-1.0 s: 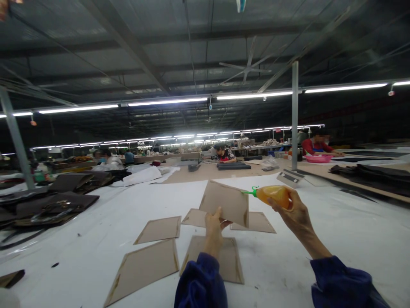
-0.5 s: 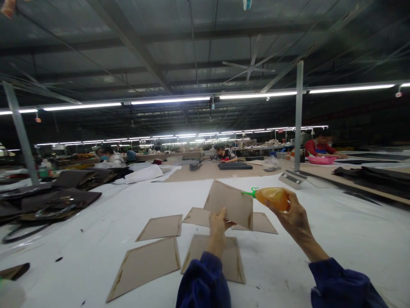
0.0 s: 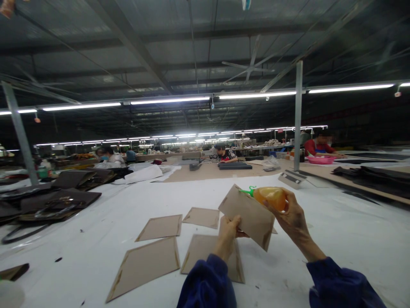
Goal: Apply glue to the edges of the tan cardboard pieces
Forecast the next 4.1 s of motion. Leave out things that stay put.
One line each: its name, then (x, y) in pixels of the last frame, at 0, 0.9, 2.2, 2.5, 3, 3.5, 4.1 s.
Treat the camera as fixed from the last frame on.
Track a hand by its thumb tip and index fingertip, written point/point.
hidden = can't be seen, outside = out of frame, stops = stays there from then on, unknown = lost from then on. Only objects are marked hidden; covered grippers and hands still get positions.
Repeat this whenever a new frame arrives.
amber glue bottle with green nozzle: (271, 198) (271, 199) (272, 201) (267, 199) (267, 200) (256, 206) (266, 199)
tan cardboard piece with glued edges: (247, 216) (246, 215) (228, 206) (241, 213) (249, 216) (243, 216) (234, 209)
left hand: (239, 216)/(240, 215) (238, 216)/(240, 215) (222, 209)/(223, 210) (235, 213)/(236, 213) (241, 216)/(244, 215) (238, 216)/(241, 215) (229, 210)/(230, 213)
right hand: (265, 201)/(276, 189) (265, 202)/(277, 189) (263, 203)/(275, 191) (264, 201)/(273, 191) (261, 201)/(275, 190) (252, 210)/(261, 196) (267, 198)/(265, 195)

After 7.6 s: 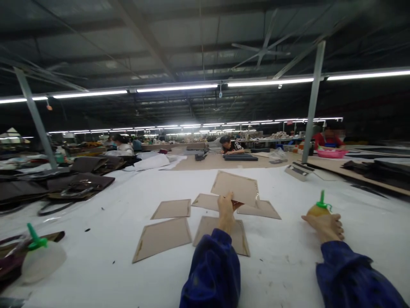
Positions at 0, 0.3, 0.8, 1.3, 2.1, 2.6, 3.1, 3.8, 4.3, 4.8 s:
tan cardboard piece with glued edges: (236, 188) (239, 189) (237, 190) (236, 188) (242, 190) (277, 229) (285, 253) (281, 252) (281, 252) (294, 258)
left hand: (230, 191)/(230, 192) (230, 193)/(230, 191) (230, 193)/(230, 191) (235, 191)/(234, 192) (240, 193)/(240, 193) (270, 224)/(271, 225) (299, 269)/(294, 266) (303, 272)/(307, 279) (307, 278)/(310, 285) (300, 275)/(309, 286)

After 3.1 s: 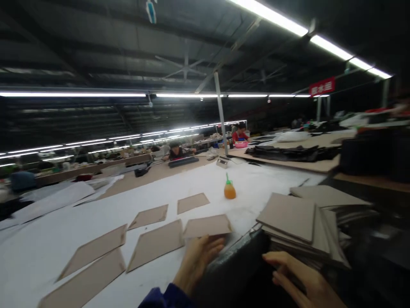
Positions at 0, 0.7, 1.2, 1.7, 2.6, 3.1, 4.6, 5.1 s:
tan cardboard piece with glued edges: (208, 227) (206, 228) (205, 228) (211, 227) (206, 218) stops
left hand: (211, 233)/(209, 233) (213, 233)/(217, 236) (214, 236)/(216, 239) (210, 236)/(214, 240) (182, 274)/(190, 280) (155, 258)/(161, 256) (151, 255)/(158, 247) (155, 252)/(158, 247)

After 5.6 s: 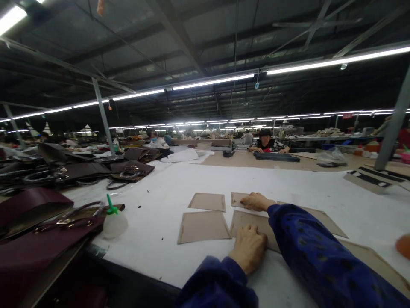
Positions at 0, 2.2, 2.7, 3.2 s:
amber glue bottle with green nozzle: (404, 246) (404, 246) outside hidden
tan cardboard piece with glued edges: (247, 201) (256, 205) stops

